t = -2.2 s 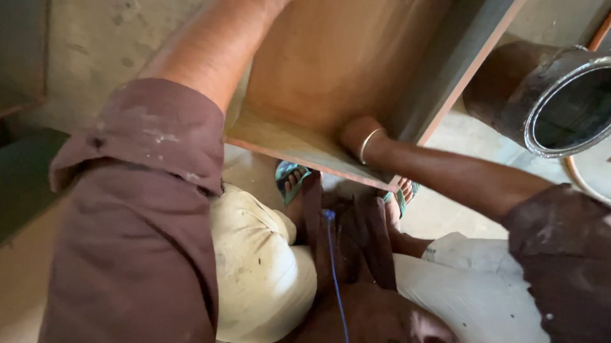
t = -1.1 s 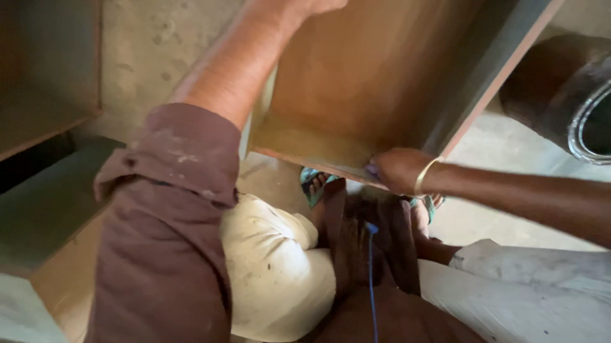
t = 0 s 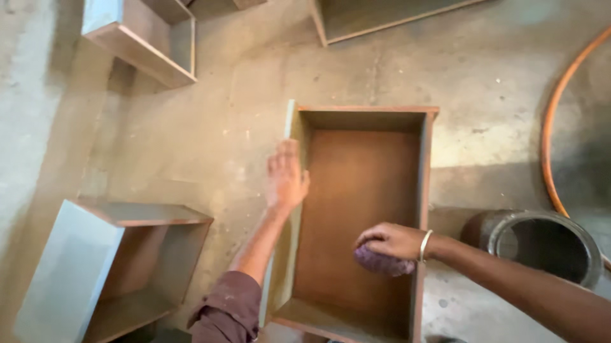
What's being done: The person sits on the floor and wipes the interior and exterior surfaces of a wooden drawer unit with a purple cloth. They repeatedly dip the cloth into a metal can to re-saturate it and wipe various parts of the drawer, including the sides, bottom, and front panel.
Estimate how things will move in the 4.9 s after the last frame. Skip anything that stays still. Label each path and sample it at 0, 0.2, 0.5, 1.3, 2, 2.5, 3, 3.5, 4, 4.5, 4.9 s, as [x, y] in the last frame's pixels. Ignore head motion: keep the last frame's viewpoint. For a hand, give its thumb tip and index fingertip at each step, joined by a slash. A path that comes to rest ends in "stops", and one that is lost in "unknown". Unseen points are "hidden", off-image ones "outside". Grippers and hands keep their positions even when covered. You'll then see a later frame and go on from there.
wide wooden drawer with blue-grey front: [351, 224] [338, 222] [337, 206] [292, 144] [277, 169] [277, 196] [267, 214] [275, 218] outside outside outside
purple cloth: [384, 260] [381, 254] [399, 233] [421, 200] [458, 178] [415, 229] [328, 251] [270, 322] outside outside outside
left hand: [305, 171]/[291, 145] [283, 175]/[276, 169] [278, 182]/[276, 176] [262, 123]/[258, 103] [249, 213]/[264, 173] [273, 235]/[292, 198] [249, 264]/[233, 258] [269, 254]/[274, 243] outside outside outside
right hand: [366, 245]/[357, 243] [364, 234]/[363, 235] [386, 216]/[380, 219] [417, 179]/[402, 179] [474, 174]/[459, 158] [427, 228]/[403, 200] [342, 251]/[325, 221] [278, 327]/[259, 292] outside outside outside

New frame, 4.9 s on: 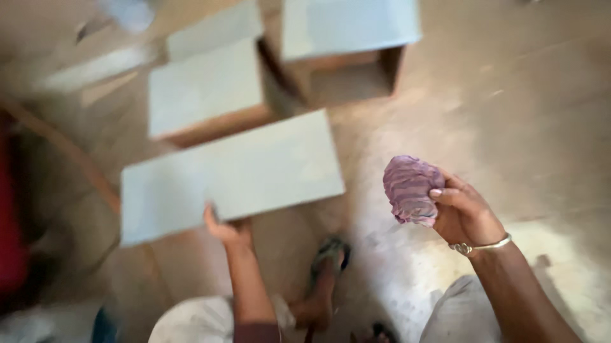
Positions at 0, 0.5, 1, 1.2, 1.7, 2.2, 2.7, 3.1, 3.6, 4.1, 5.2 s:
wide wooden drawer with blue-grey front: [234, 176] [248, 162] stops
purple cloth: [412, 190] outside outside outside outside outside outside outside outside outside outside
left hand: [211, 208]/[219, 191] [465, 197]/[469, 190] outside/[548, 317] outside outside outside outside outside outside outside outside
right hand: [437, 189]/[411, 165] outside outside outside outside outside outside outside outside outside outside

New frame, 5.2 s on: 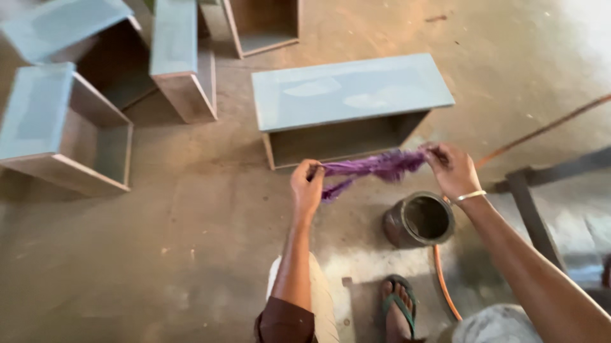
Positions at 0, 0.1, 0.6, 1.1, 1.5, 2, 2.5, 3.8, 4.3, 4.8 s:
purple cloth: [377, 167] [378, 165] [408, 182] [403, 180] [367, 201] [353, 193] [329, 169] [304, 205] [310, 195] [355, 173]
left hand: [322, 167]/[322, 166] [325, 167]/[325, 167] [390, 182]/[390, 172] [405, 151]/[402, 147] [410, 159]/[402, 153] [343, 154]/[335, 149] [280, 143]/[277, 143] [240, 178]/[249, 177] [274, 178]/[271, 166] [313, 170]/[296, 155]
right hand: [426, 155]/[423, 152] [429, 151]/[426, 150] [419, 149]/[413, 151] [427, 165]/[421, 155] [383, 181]/[383, 167] [393, 179]/[385, 170] [426, 173]/[424, 161] unknown

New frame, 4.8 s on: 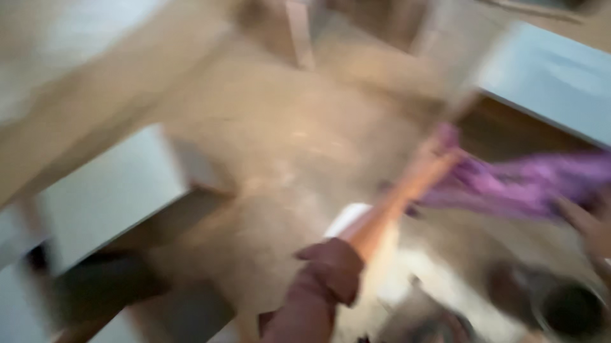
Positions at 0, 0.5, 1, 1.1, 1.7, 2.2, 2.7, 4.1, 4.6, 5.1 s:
purple cloth: [511, 183] [551, 171] [500, 205] [498, 210] [502, 202] [470, 217] [470, 183] [493, 192] [527, 182] [542, 281]
left hand: [463, 153]/[453, 129] [463, 141]/[492, 165] [495, 201]/[520, 182] [496, 197]/[519, 187] [484, 180]/[487, 181] [465, 190]/[466, 182] [469, 168]/[469, 167] [467, 181]/[455, 159] [477, 179]/[466, 159] [499, 235]/[497, 219]
right hand: [555, 211]/outside [554, 186]/outside [519, 245]/[472, 219] [535, 242]/[478, 206] [554, 217]/[524, 191] [501, 207]/[500, 201] [512, 193]/[506, 186] [498, 191]/[495, 185] [546, 184]/[530, 168] [547, 285]/[550, 285]

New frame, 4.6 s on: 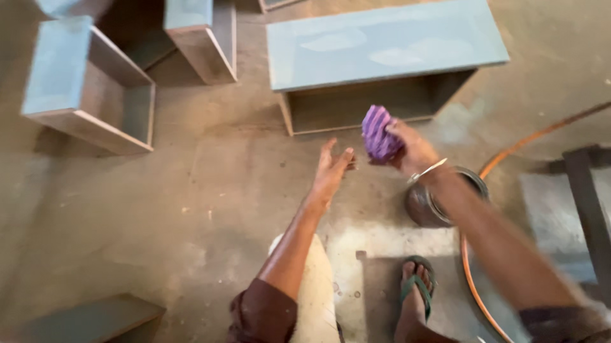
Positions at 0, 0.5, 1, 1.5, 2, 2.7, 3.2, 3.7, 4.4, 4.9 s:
purple cloth: [380, 133] [457, 190] [446, 187] [503, 186] [510, 181] [486, 194] [500, 193] [522, 200] [543, 216] [442, 149]
open metal can: [446, 198] [446, 198] [463, 187] [479, 184] [488, 180] stops
wide wooden drawer with patchy blue-grey front: [384, 59] [384, 59] [384, 59] [384, 59] [384, 59] [388, 40] [386, 62] [327, 142] [306, 141] [317, 124]
left hand: [350, 152]/[336, 138] [401, 180]/[394, 166] [449, 186]/[436, 162] [468, 177]/[455, 153] [449, 144]/[430, 133] [385, 24]/[403, 29] [346, 60]/[361, 61] [292, 94]/[301, 96] [293, 68]/[282, 95] [378, 149]/[362, 130]
right hand: [391, 128]/[376, 121] [461, 191]/[464, 189] [449, 196]/[451, 192] [500, 177]/[501, 178] [506, 170]/[498, 168] [489, 200]/[491, 195] [502, 203]/[503, 195] [523, 192]/[515, 183] [567, 208]/[550, 197] [439, 159]/[442, 138]

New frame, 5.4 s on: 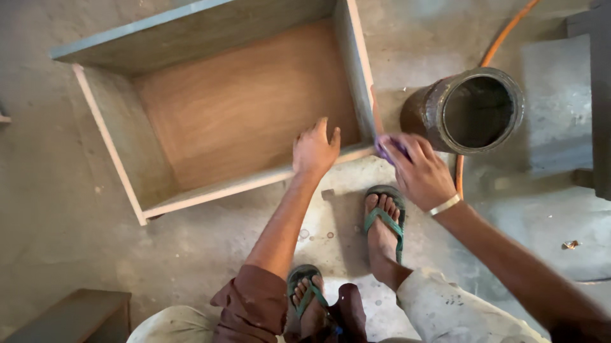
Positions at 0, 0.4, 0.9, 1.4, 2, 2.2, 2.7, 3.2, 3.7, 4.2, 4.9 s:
purple cloth: [389, 148] [355, 14] outside [343, 1] [380, 146] [388, 158] [303, 200] [217, 231] [297, 218] [220, 241] [178, 250]
wide wooden drawer with patchy blue-grey front: [224, 103] [233, 99] [235, 95] [240, 97] [235, 121] stops
left hand: [337, 132]/[325, 121] [337, 132]/[326, 128] [335, 129]/[325, 132] [335, 132]/[326, 137] [329, 132]/[322, 129] [326, 132]/[323, 127] [265, 172]/[260, 158] [164, 208]/[152, 192] [139, 201]/[127, 183] [123, 177]/[127, 174] [106, 247]/[103, 234]
right hand: [401, 169]/[386, 143] [363, 31]/[350, 19] [356, 8]/outside [350, 20]/[342, 2] [391, 163]/[376, 137] [402, 176]/[389, 150] [319, 223]/[297, 206] [233, 240]/[215, 234] [315, 224]/[291, 220] [247, 240]/[215, 235] [193, 253]/[173, 259]

